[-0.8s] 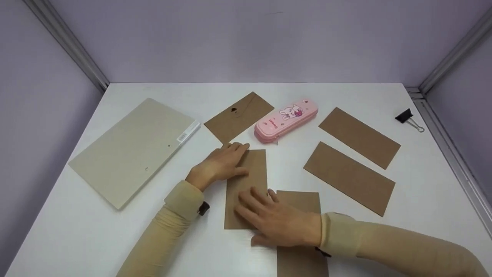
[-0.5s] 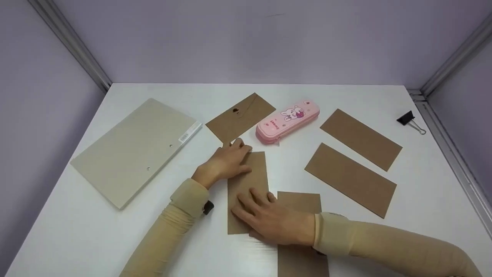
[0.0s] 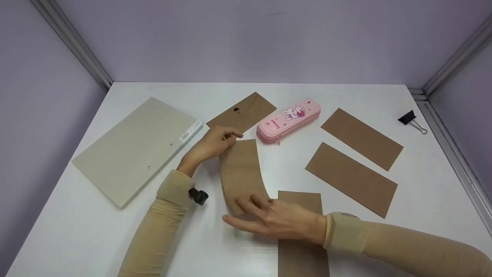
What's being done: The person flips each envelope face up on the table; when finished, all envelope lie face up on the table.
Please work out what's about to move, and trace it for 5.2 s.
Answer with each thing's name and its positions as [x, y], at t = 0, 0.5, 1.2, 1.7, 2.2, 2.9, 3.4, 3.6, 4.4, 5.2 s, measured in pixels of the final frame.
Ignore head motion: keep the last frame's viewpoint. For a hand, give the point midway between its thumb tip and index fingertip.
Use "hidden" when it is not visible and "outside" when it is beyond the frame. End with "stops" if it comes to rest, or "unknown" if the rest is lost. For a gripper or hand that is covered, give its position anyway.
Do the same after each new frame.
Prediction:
brown envelope: [243, 177] [246, 144] [230, 169] stops
brown envelope: [302, 235] [302, 235] [302, 235] [302, 235] [302, 235] [303, 231] [308, 212] [300, 219] [291, 223] [291, 223]
left hand: [240, 138] [211, 129] [204, 170] [208, 172] outside outside [322, 267] [320, 271] outside [326, 158]
right hand: [241, 213] [284, 139] [253, 149] [260, 161] [289, 195] [294, 197] [310, 162] [305, 168] [291, 195] [369, 178]

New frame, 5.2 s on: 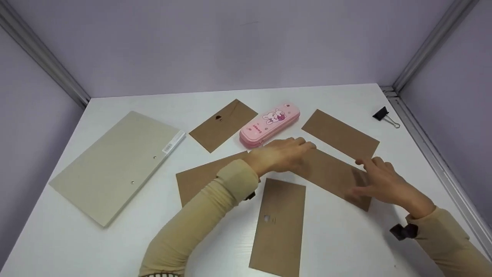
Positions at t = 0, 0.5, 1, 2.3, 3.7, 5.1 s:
left hand: [307, 158] [308, 161] [310, 141] [301, 161] [307, 116] [317, 133]
right hand: [349, 174] [349, 181] [361, 168] [339, 186] [359, 145] [362, 148]

